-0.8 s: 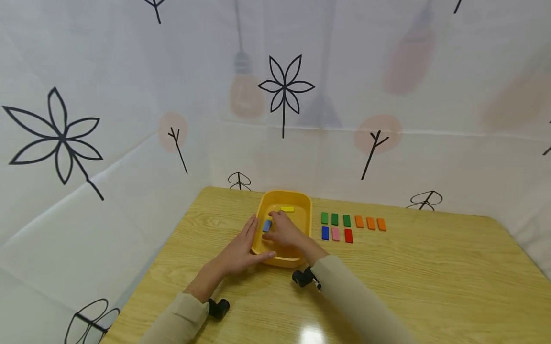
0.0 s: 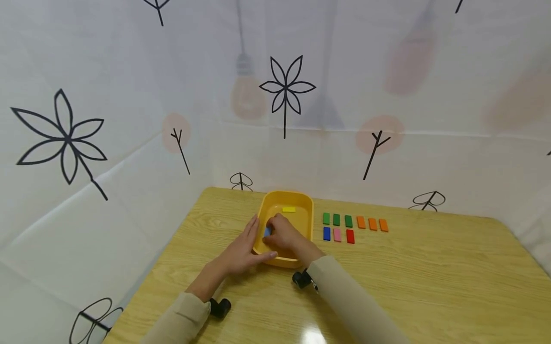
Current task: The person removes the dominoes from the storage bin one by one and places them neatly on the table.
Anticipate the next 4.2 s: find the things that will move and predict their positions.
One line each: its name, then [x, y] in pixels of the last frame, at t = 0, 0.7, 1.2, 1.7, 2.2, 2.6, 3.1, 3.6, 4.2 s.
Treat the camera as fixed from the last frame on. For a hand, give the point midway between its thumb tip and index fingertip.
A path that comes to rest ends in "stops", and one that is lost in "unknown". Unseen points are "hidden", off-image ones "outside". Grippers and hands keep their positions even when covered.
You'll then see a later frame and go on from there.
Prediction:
light blue domino: [268, 232] [272, 219] [298, 221] [332, 228] [356, 233] [362, 236] stops
right hand: [273, 235] [276, 222] [302, 224] [336, 231] [360, 235] [368, 239] [368, 239] [346, 219] [298, 201]

